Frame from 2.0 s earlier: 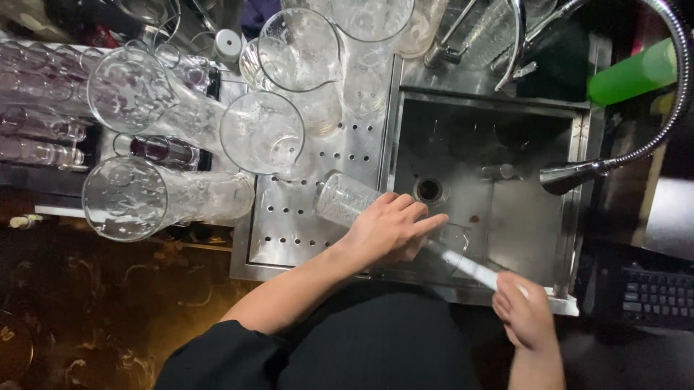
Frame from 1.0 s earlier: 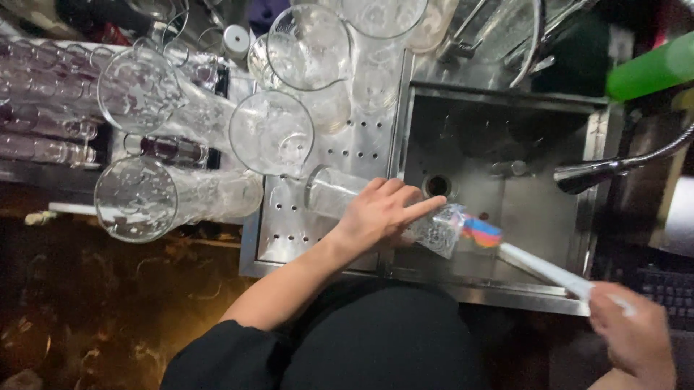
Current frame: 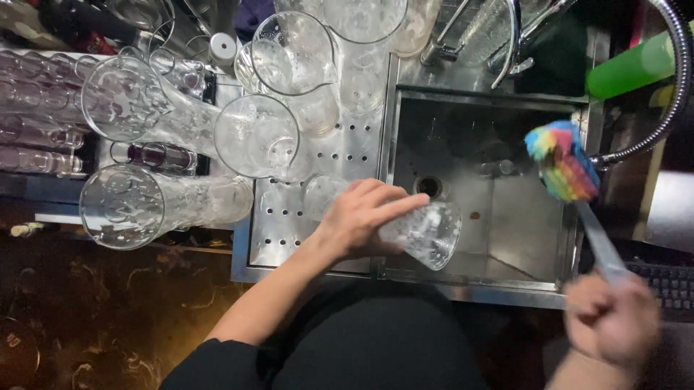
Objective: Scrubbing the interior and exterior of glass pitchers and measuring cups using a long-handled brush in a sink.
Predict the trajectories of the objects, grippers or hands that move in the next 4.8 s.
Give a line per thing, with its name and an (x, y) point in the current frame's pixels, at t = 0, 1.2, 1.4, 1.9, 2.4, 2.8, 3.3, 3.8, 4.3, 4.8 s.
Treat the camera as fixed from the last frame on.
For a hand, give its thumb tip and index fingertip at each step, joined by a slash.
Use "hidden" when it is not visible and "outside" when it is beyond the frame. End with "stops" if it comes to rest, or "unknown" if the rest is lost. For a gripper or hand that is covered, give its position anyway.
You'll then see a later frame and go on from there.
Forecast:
long-handled rainbow sponge brush: (586, 214) (426, 231) (421, 233) (437, 220) (423, 225) (416, 224) (402, 227) (400, 231) (422, 222) (407, 231)
tall flared glass pitcher: (385, 219) (372, 221) (366, 213) (363, 214) (360, 208) (349, 209) (346, 209) (344, 215) (346, 209) (354, 209)
left hand: (411, 248)/(422, 197) (373, 263)/(344, 201) (384, 254)/(357, 186) (390, 238)/(342, 190) (388, 236)/(342, 178) (364, 249)/(338, 167) (373, 237)/(322, 179) (359, 260)/(312, 179) (351, 257)/(328, 179) (370, 226)/(343, 180)
right hand: (622, 288)/(615, 299) (453, 286)/(434, 284) (448, 283)/(430, 273) (452, 275)/(438, 267) (443, 275)/(434, 290) (436, 276)/(428, 294) (425, 274)/(423, 296) (424, 276)/(424, 296) (439, 281)/(432, 303) (424, 268)/(428, 293)

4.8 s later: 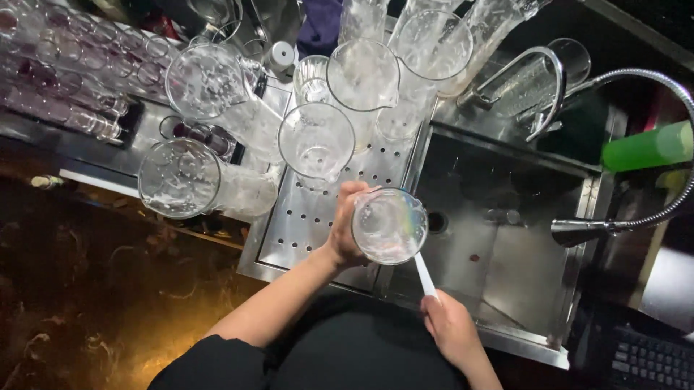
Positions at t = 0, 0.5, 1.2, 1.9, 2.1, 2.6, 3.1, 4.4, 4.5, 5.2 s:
long-handled rainbow sponge brush: (418, 256) (428, 236) (420, 247) (425, 243) (502, 253) (501, 324) (637, 320) (519, 258) (514, 257) (513, 265)
tall flared glass pitcher: (382, 223) (385, 209) (379, 212) (381, 217) (388, 221) (433, 257) (414, 244) (295, 214) stops
left hand: (393, 242)/(376, 194) (392, 250)/(373, 184) (388, 238)/(357, 182) (397, 262)/(362, 180) (406, 261)/(385, 186) (468, 277)/(492, 257) (440, 272)/(435, 221) (486, 249)/(471, 228) (485, 238)/(461, 219) (441, 206)/(434, 197)
right hand: (429, 295)/(428, 320) (439, 294)/(429, 315) (433, 299)/(427, 319) (443, 299)/(433, 313) (504, 319)/(487, 317) (555, 376)/(550, 347) (687, 378)/outside (533, 301)/(533, 299) (530, 300)/(532, 297) (532, 304)/(532, 304)

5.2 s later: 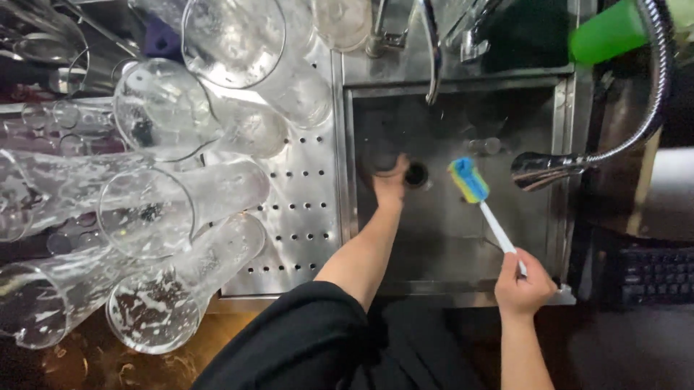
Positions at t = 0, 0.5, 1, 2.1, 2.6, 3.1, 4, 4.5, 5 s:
long-handled rainbow sponge brush: (488, 212) (499, 212) (503, 212) (591, 269) (627, 280) (663, 291) (385, 159) (383, 143) (384, 143)
tall flared glass pitcher: (396, 168) (427, 200) (441, 196) (447, 235) (368, 333) (324, 319) (293, 277) (290, 264) (287, 263)
left hand: (405, 162)/(396, 152) (395, 163)/(408, 183) (415, 151)/(421, 169) (466, 247)/(436, 199) (394, 375)/(381, 290) (347, 349)/(344, 290) (328, 308)/(288, 245) (320, 295)/(282, 236) (318, 294)/(278, 234)
right hand: (515, 252)/(516, 252) (523, 254)/(522, 252) (525, 255)/(523, 256) (591, 331)/(591, 324) unknown

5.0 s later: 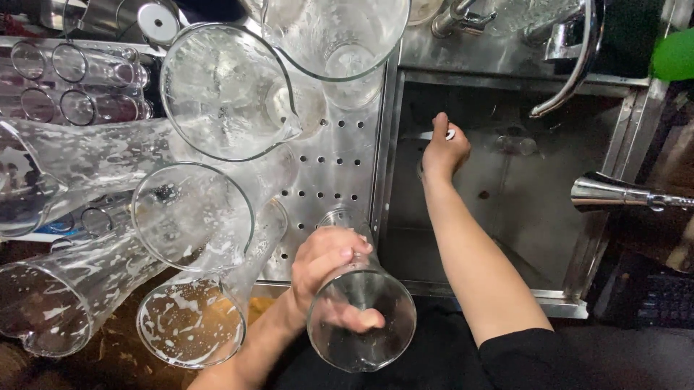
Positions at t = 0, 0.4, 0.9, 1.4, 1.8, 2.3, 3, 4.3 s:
long-handled rainbow sponge brush: (423, 135) (424, 138) (488, 197) (567, 272) (568, 331) (483, 310) (386, 241) (464, 246)
tall flared glass pitcher: (354, 286) (352, 284) (401, 301) (391, 279) (408, 278) (417, 288) (397, 272) (394, 260)
left hand: (384, 322)/(349, 255) (384, 321)/(348, 254) (424, 345)/(438, 265) (427, 302)/(421, 245) (450, 296)/(451, 253) (449, 321)/(472, 284) (430, 286)/(460, 289) (428, 259)/(445, 261)

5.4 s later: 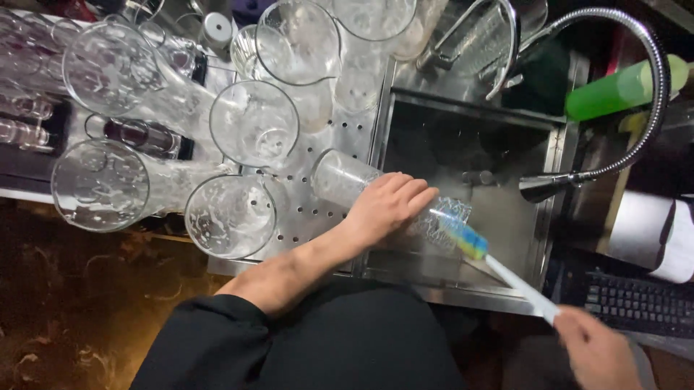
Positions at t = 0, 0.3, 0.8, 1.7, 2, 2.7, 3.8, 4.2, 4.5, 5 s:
long-handled rainbow sponge brush: (499, 269) (496, 277) (484, 268) (399, 234) (400, 230) (405, 221) (399, 218) (419, 201) (422, 203) (413, 215)
tall flared glass pitcher: (390, 200) (389, 193) (394, 195) (360, 198) (368, 203) (377, 176) (377, 174) (373, 170) (374, 172) (385, 179)
left hand: (414, 193)/(430, 190) (416, 194)/(434, 178) (424, 202)/(430, 173) (383, 223)/(343, 164) (388, 227)/(350, 161) (375, 210)/(352, 151) (398, 197)/(363, 149) (391, 184)/(355, 146) (372, 220)/(345, 143) (396, 214)/(364, 146)
right hand: (563, 319)/(557, 315) (554, 334)/(548, 329) (536, 333)/(529, 324) (422, 279)/(411, 284) (421, 275)/(412, 281) (427, 277)/(414, 280) (417, 267)/(406, 276) (427, 268)/(415, 279) (437, 270)/(423, 278) (435, 266)/(425, 269)

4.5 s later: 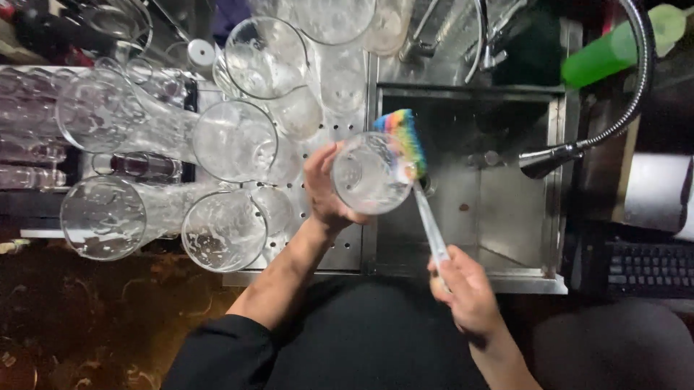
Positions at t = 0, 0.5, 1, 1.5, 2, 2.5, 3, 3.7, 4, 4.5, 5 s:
long-handled rainbow sponge brush: (421, 197) (415, 210) (446, 195) (412, 219) (415, 216) (442, 191) (422, 211) (433, 192) (418, 190) (409, 198) (403, 200)
tall flared glass pitcher: (363, 173) (374, 179) (377, 182) (382, 187) (371, 184) (374, 174) (376, 186) (368, 169) (362, 168) (365, 169) (338, 159)
left hand: (367, 220)/(332, 149) (389, 212)/(349, 149) (373, 234)/(366, 153) (400, 218)/(361, 169) (390, 206)/(350, 156) (378, 221)/(351, 158) (376, 215)/(363, 156) (380, 201)/(346, 145) (383, 197)/(348, 146) (372, 211)/(347, 150) (369, 174)/(347, 159)
right hand: (442, 262)/(430, 271) (442, 259)/(433, 263) (453, 263)/(442, 265) (438, 266)/(435, 256) (441, 259)/(433, 269) (452, 262)/(443, 265) (448, 261)/(436, 267) (448, 263)/(439, 269) (441, 257)/(430, 262) (437, 246)/(428, 255) (430, 244)/(420, 253)

